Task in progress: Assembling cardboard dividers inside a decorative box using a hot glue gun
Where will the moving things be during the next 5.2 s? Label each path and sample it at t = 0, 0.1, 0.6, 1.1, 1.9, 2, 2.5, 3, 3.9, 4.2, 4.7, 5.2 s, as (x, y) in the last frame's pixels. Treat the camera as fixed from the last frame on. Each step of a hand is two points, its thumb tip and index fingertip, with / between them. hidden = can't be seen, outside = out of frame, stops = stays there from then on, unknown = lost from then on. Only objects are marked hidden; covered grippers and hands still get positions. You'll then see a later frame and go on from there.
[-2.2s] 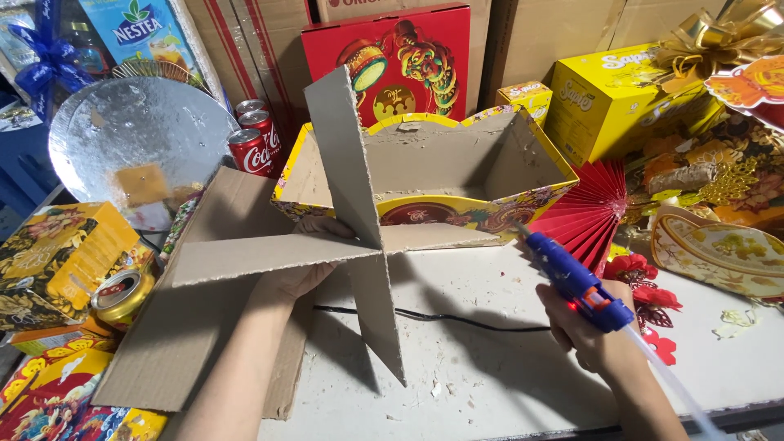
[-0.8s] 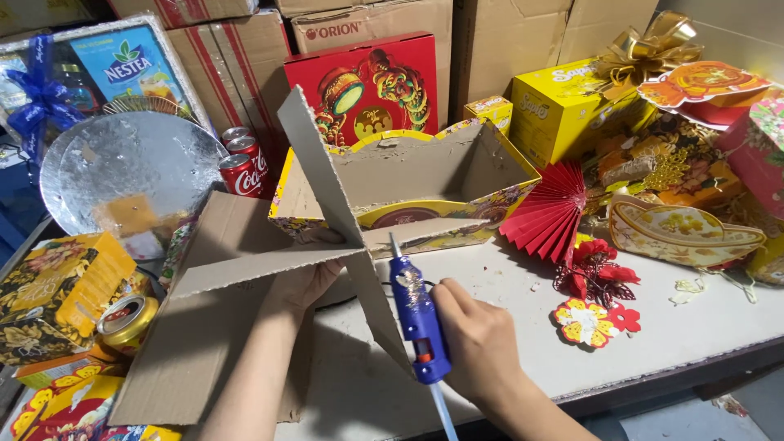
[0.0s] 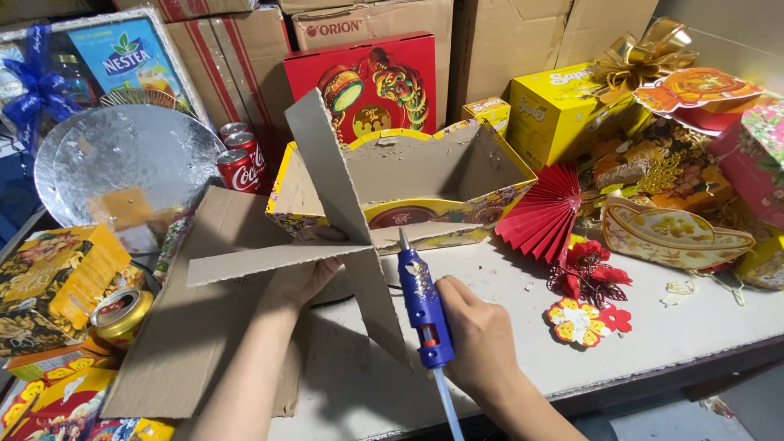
blue hot glue gun: (423, 304) (440, 296) (451, 290) (547, 258) (427, 313) (427, 343) stops
cross-shaped cardboard divider: (365, 247) (363, 245) (371, 244) (345, 218) (263, 127) (246, 108) (267, 122) (295, 115) (420, 185) (424, 226) (425, 248) (419, 245)
yellow-rimmed decorative box: (402, 187) (402, 187) (402, 187) (402, 187) (402, 187) (402, 187) (424, 197) (426, 221) (437, 252) (428, 249) stops
left hand: (335, 239)/(340, 234) (332, 239)/(337, 233) (350, 247)/(349, 234) (326, 225)/(326, 213) (236, 150)/(234, 154) (220, 133)/(215, 134) (233, 133)/(227, 131) (269, 115)/(255, 121) (388, 165)/(415, 172) (402, 209)/(422, 218) (414, 256)/(423, 239) (411, 242)/(425, 224)
right hand: (433, 324)/(447, 318) (445, 315)/(459, 312) (453, 301)/(475, 305) (515, 273)/(520, 274) (432, 282)/(452, 266) (452, 243)/(461, 229) (446, 220)/(447, 215) (466, 252)/(469, 248) (500, 319)/(488, 275) (585, 327)/(565, 304) (622, 278)/(601, 264) (455, 207)/(444, 186)

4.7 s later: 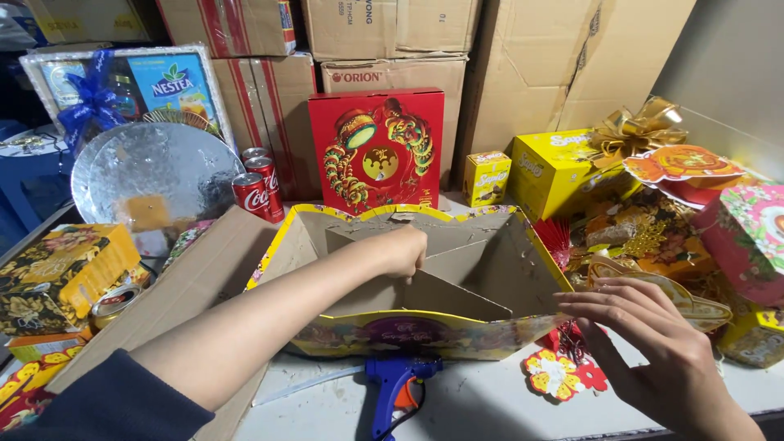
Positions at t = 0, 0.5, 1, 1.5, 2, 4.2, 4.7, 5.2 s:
left hand: (405, 288)/(416, 273) (401, 274)/(417, 259) (356, 260)/(360, 255) (355, 259)/(359, 256) (355, 260)/(360, 256) (379, 194)/(388, 217) (335, 310)/(332, 304) (328, 301)/(329, 301)
right hand: (579, 325)/(561, 311) (444, 245)/(437, 225) (474, 261)/(465, 256) (473, 263)/(472, 254) (473, 263)/(473, 256) (473, 268)/(473, 262) (471, 274)/(474, 264) (470, 278)/(479, 271)

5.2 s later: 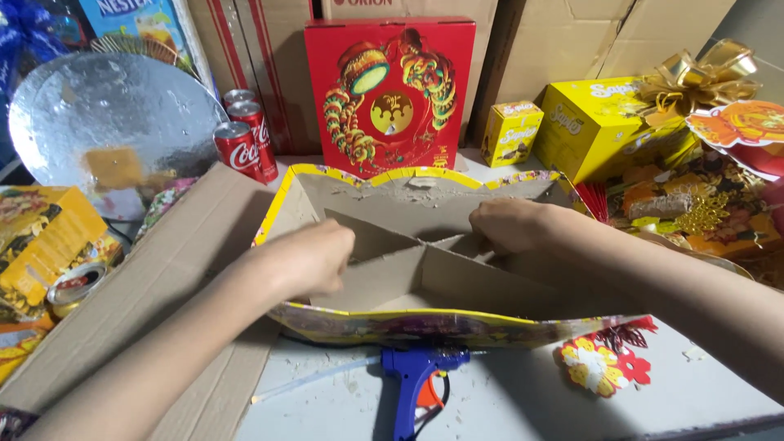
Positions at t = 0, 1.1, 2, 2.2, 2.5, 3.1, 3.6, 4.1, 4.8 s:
left hand: (328, 283)/(329, 282) (407, 254)/(404, 257) (435, 245)/(436, 242) (434, 245)/(435, 243) (435, 247)/(436, 244) (436, 249)/(434, 246) stops
right hand: (486, 251)/(496, 243) (484, 248)/(491, 237) (486, 246)/(492, 236) (486, 244)/(489, 237) (473, 241)/(474, 236) (462, 244)/(467, 243) (463, 245)/(469, 242) (463, 251)/(469, 248) (462, 255)/(473, 256)

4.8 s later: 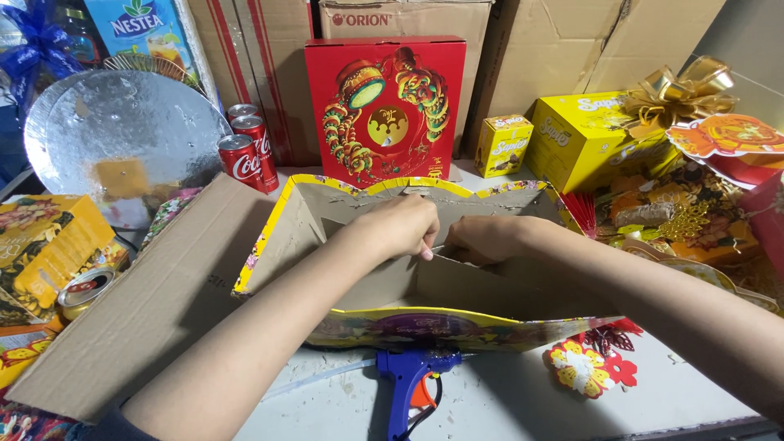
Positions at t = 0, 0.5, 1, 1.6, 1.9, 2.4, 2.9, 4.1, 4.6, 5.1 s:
blue hot glue gun: (409, 371) (409, 371) (409, 371) (408, 369) (410, 361) outside (534, 417) hidden hidden (524, 417)
cross-shaped cardboard divider: (424, 266) (425, 266) (427, 264) (423, 282) stops
flat cardboard sheet: (159, 304) (159, 304) (159, 304) (159, 304) (159, 304) (159, 304) (168, 326) (398, 77) (408, 51) (371, 177)
left hand: (429, 259)/(426, 258) (431, 257)/(425, 257) (428, 254)/(424, 250) (384, 205)/(364, 218) (309, 193)/(287, 226) (285, 223)/(273, 188) (203, 280)/(175, 249) (335, 57)/(335, 32) (351, 23)/(357, 15) (363, 74)/(368, 45)
right hand: (454, 262)/(465, 263) (451, 261)/(457, 266) (461, 223)/(448, 202) (362, 399)/(421, 359) (387, 416)/(421, 367) outside outside/(512, 422) unknown

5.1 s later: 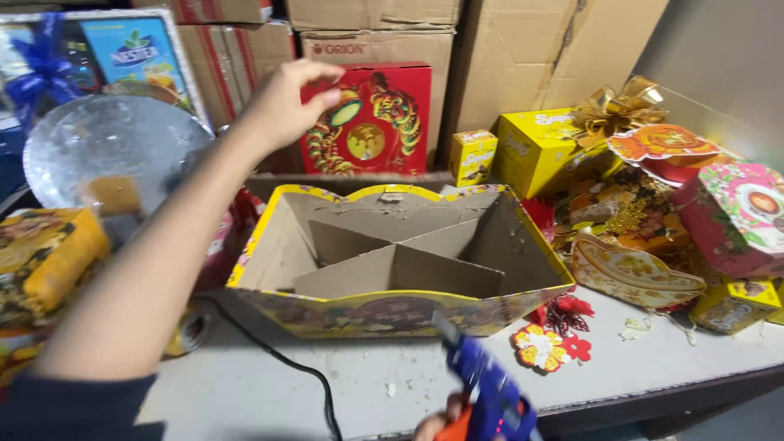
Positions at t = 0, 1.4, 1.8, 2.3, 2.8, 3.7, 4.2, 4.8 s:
blue hot glue gun: (490, 386) (516, 51) (441, 26) (419, 35) (507, 63) (462, 84) (432, 205) (454, 220)
yellow-rimmed decorative box: (399, 260) (409, 257) (397, 273) (402, 278) (402, 278) (410, 283) stops
flat cardboard sheet: (349, 183) (349, 183) (349, 183) (349, 183) (335, 190) (318, 178) stops
left hand: (341, 95)/(345, 72) (289, 241)/(268, 235) (274, 268)/(259, 263) (280, 205)/(267, 165) (275, 180)/(283, 208) (327, 208)/(328, 204) (329, 258)/(337, 255) (334, 256)/(341, 258)
right hand: (502, 420)/(489, 380) (482, 47)/(495, 51) outside/(439, 16) (391, 12)/(397, 28) (479, 57)/(495, 67) (440, 86)/(443, 97) (433, 223)/(442, 225) (451, 240)/(462, 240)

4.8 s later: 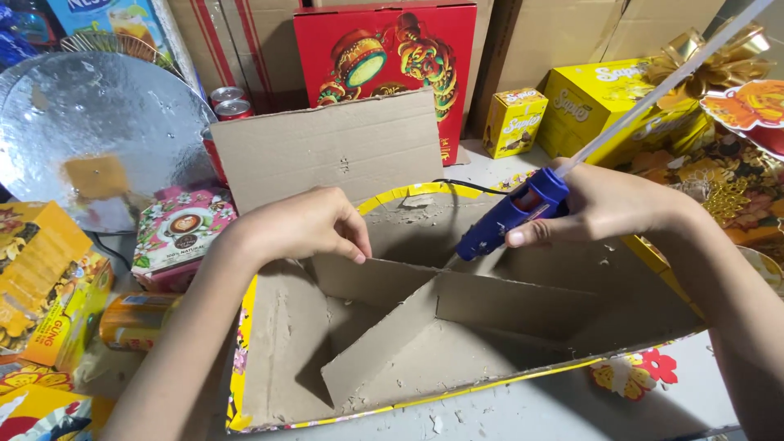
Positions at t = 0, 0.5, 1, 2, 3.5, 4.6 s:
blue hot glue gun: (514, 214) (511, 209) (494, 203) (498, 209) (511, 225) (521, 226)
cross-shaped cardboard divider: (439, 285) (435, 291) (432, 277) (455, 280) (445, 276) (443, 277)
left hand: (359, 259)/(367, 260) (365, 261)/(370, 259) (361, 258)/(370, 254) (381, 327)/(421, 265) stops
right hand: (512, 243)/(523, 239) (514, 244)/(505, 228) (488, 233)/(489, 218) (525, 220)/(532, 216) (550, 240)/(544, 237) (555, 243)/(560, 236)

